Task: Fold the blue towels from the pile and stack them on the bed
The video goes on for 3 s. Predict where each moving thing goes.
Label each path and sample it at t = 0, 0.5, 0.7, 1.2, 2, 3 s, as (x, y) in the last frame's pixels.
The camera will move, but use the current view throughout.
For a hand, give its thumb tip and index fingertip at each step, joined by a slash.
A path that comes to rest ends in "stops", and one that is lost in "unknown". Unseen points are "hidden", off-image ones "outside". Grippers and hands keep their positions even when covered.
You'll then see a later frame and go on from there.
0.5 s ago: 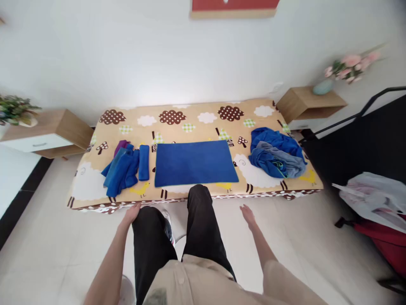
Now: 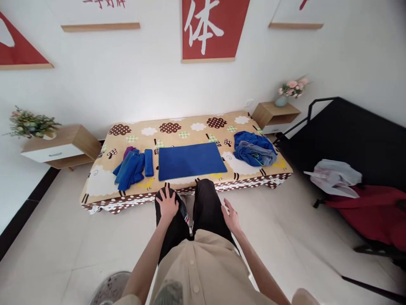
left hand: (176, 201)/(174, 194) (186, 198)/(186, 194) (188, 197)/(187, 193) (186, 198)/(186, 194) (171, 192)/(171, 193) (171, 187)/(174, 190)
right hand: (222, 207)/(221, 201) (229, 223)/(231, 210) (231, 221)/(233, 208) (207, 217)/(204, 212) (203, 210)/(199, 207) (193, 184)/(195, 174)

